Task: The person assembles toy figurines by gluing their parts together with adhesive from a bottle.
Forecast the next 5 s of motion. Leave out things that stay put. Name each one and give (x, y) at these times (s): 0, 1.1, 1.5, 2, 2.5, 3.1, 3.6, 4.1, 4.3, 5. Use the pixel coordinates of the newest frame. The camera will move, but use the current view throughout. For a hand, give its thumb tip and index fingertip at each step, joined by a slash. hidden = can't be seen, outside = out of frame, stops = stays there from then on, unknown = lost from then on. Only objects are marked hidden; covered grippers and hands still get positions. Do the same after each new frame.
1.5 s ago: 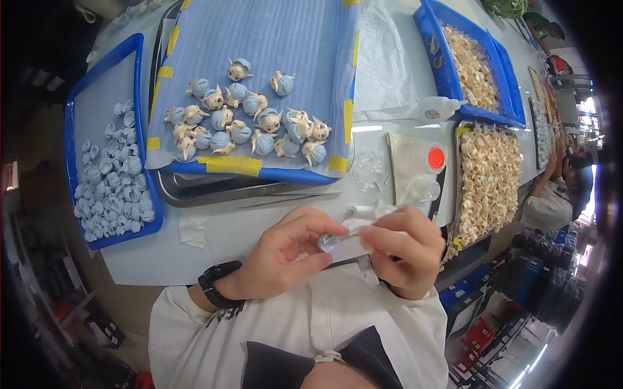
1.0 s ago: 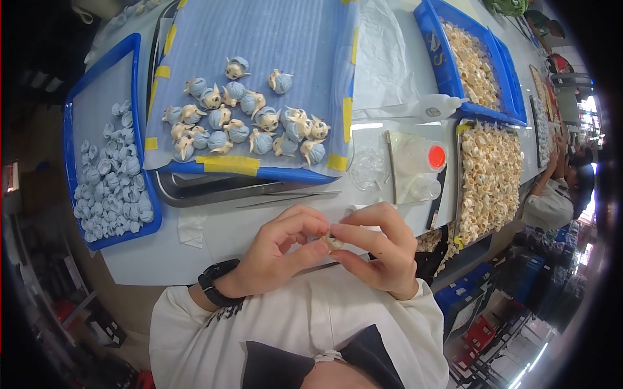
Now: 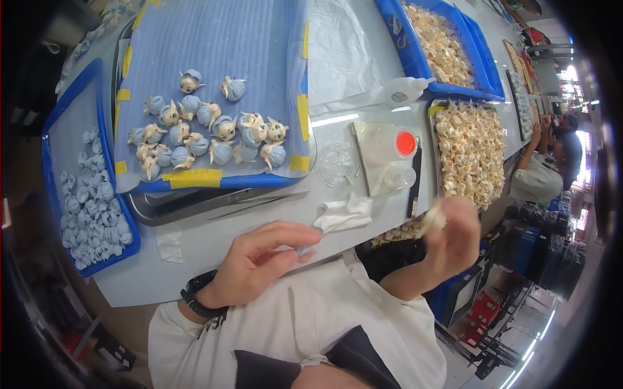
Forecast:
light blue doll hair cap: (303, 250) (290, 231) (294, 237) (299, 245) (296, 245) (305, 239) (229, 228) hidden hidden hidden
cream doll head with pointed ears: (434, 220) (415, 176) (420, 186) (321, 252) (310, 247) (313, 242) (237, 229) hidden hidden hidden
left hand: (295, 257)/(315, 238) (276, 246)/(288, 208) (281, 250)/(293, 216) (283, 255)/(287, 223) (284, 255)/(293, 231) (293, 246)/(304, 227) (249, 238)/(232, 214) (76, 159)/(53, 139) (84, 168)/(58, 154) (107, 144)/(102, 126)
right hand: (424, 225)/(445, 210) (413, 181)/(420, 166) (418, 193)/(429, 179) (319, 275)/(329, 239) (311, 264)/(314, 235) (309, 255)/(314, 236) (313, 272)/(360, 212) (356, 233)/(355, 201) (353, 230)/(349, 204) (353, 222)/(344, 212)

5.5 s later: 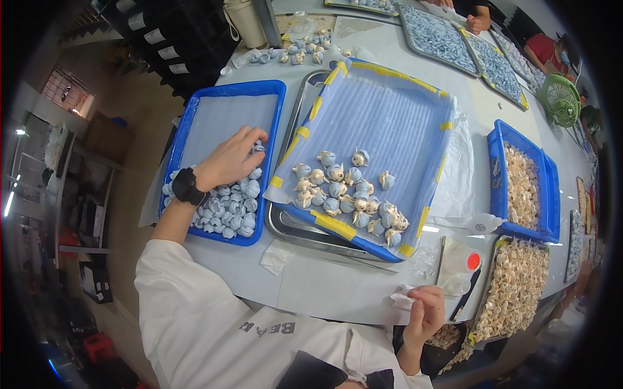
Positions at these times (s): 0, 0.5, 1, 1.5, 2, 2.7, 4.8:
handful of light blue doll hair caps: (257, 148) (253, 157) (226, 143) (210, 121) (179, 136) (345, 322) (351, 303)
cream doll head with pointed ears: hidden hidden hidden hidden hidden (485, 335) (405, 318)
left hand: (261, 154)/(260, 144) (259, 165)/(261, 150) (228, 147)/(229, 136) (220, 121)/(219, 120) (181, 116)/(190, 110) (359, 309)/(369, 315) (356, 293)/(373, 293)
right hand: (416, 299)/(415, 293) (417, 303)/(414, 298) (453, 317)/(460, 313) (516, 325)/(526, 329) (477, 335)/(487, 335) (480, 338)/(490, 333) (406, 330)/(408, 309)

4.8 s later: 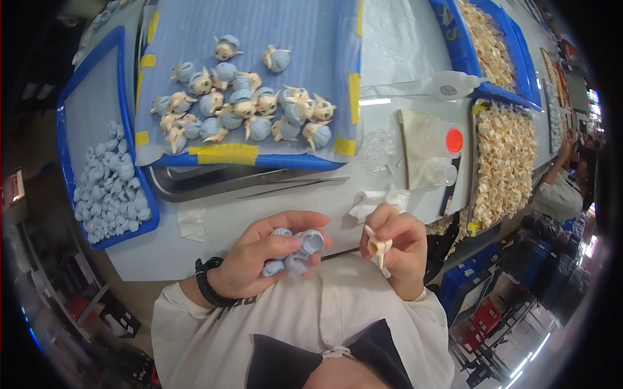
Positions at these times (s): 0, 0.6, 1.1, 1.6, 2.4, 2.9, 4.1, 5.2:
handful of light blue doll hair caps: (293, 251) (276, 243) (278, 238) (278, 238) (282, 261) (295, 247) (285, 256) (263, 254)
cream doll head with pointed ears: (377, 247) (469, 226) (458, 184) (454, 178) (449, 178) (452, 220) (334, 263) (295, 73)
left hand: (291, 238)/(320, 221) (254, 198)/(291, 217) (265, 217)/(299, 216) (271, 230)/(298, 211) (293, 264)/(310, 252) (297, 244)/(325, 225) (313, 265)/(316, 245) (262, 264)/(273, 238)
right hand: (383, 264)/(377, 233) (468, 243)/(474, 217) (456, 189)/(466, 178) (454, 184)/(463, 171) (453, 185)/(458, 171) (449, 231)/(455, 208) (327, 284)/(338, 251) (519, 208)/(527, 195)

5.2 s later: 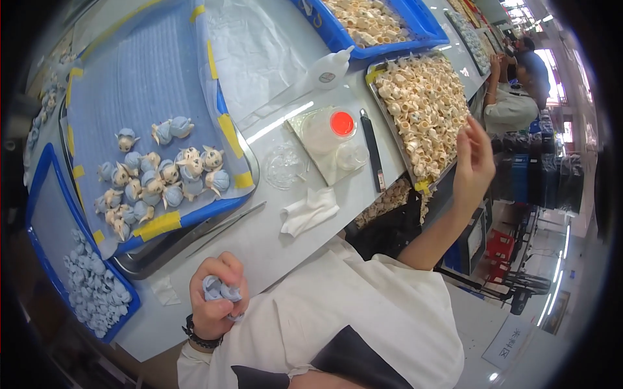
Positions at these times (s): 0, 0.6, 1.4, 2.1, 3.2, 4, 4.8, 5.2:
handful of light blue doll hair caps: (220, 292) (240, 278) (231, 269) (237, 275) (224, 270) (239, 276) (242, 277) (243, 280)
cream doll head with pointed ears: hidden (428, 199) (284, 241) (265, 254) (382, 156) (370, 154) (282, 262) (276, 264)
left hand: (222, 300)/(224, 276) (227, 257)/(253, 256) (243, 273)/(251, 244) (245, 277)/(254, 247) (198, 247)/(234, 242) (236, 273)/(258, 252) (266, 281)/(258, 252) (270, 279)/(263, 253)
right hand: (455, 146)/(458, 129) (422, 210)/(420, 180) (292, 259)/(273, 234) (276, 275)/(259, 264) (384, 165)/(389, 145) (379, 161)/(371, 142) (290, 268)/(274, 251) (293, 277)/(268, 255)

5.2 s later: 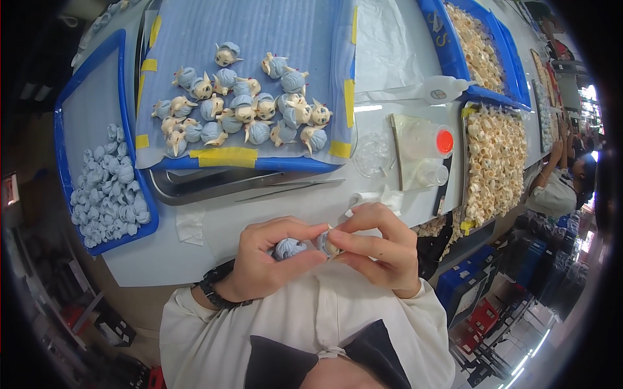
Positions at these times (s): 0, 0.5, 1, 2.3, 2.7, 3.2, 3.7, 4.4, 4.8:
handful of light blue doll hair caps: (291, 249) (293, 249) (269, 239) (292, 246) (287, 243) (294, 242) (269, 231) (284, 243) (285, 246)
cream doll head with pointed ears: (334, 245) (328, 246) hidden (279, 145) stops
cream doll head with pointed ears: hidden hidden hidden (339, 241) (336, 234) (466, 229) (451, 182) (444, 177) (443, 175)
left hand: (319, 258)/(324, 230) (320, 254)/(305, 243) (247, 221)/(273, 210) (280, 218)/(315, 211) (278, 212)/(317, 206) (285, 242)/(314, 218) (250, 193)/(286, 186) (273, 240)/(304, 219) (275, 245)/(304, 222)
right hand: (339, 264)/(335, 234) (325, 254)/(326, 224) (341, 186)/(344, 136) (334, 260)/(338, 226) (333, 247)/(338, 217) (455, 233)/(465, 208) (449, 189)/(459, 175) (444, 186)/(453, 169) (445, 186)/(453, 168)

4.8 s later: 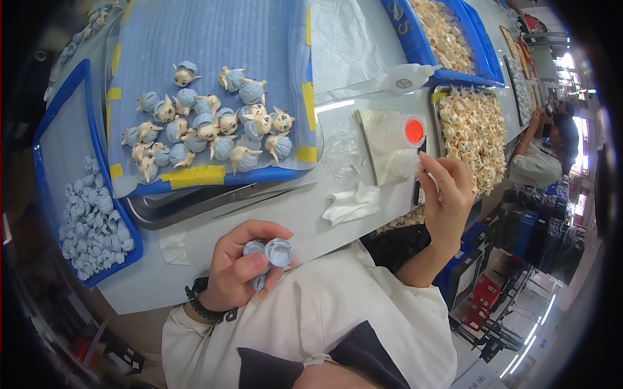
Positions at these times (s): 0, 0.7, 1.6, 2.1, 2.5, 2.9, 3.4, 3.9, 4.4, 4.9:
handful of light blue doll hair caps: (266, 257) (263, 252) (265, 237) (275, 255) (248, 261) (265, 253) (289, 250) (274, 249) (273, 247) (271, 245)
cream doll head with pointed ears: (422, 165) (312, 247) (287, 215) (326, 182) (279, 93) stops
cream doll head with pointed ears: hidden hidden hidden hidden hidden (482, 179) (417, 220) (364, 232) (432, 174) (424, 168)
left hand: (255, 257)/(283, 230) (293, 265)/(289, 234) (277, 221)/(279, 218) (273, 230)/(298, 220) (254, 251)/(266, 230) (257, 237)/(284, 206) (287, 252)/(302, 213) (282, 264)/(287, 232) (279, 257)/(285, 225) (278, 256)/(281, 225)
right hand: (425, 176)/(431, 157) (313, 263)/(318, 233) (290, 228)/(291, 196) (308, 187)/(315, 155) (380, 171)/(392, 126) (478, 173)/(484, 171) (429, 233)/(427, 213) (363, 243)/(366, 217) (430, 181)/(441, 166) (426, 177)/(433, 165)

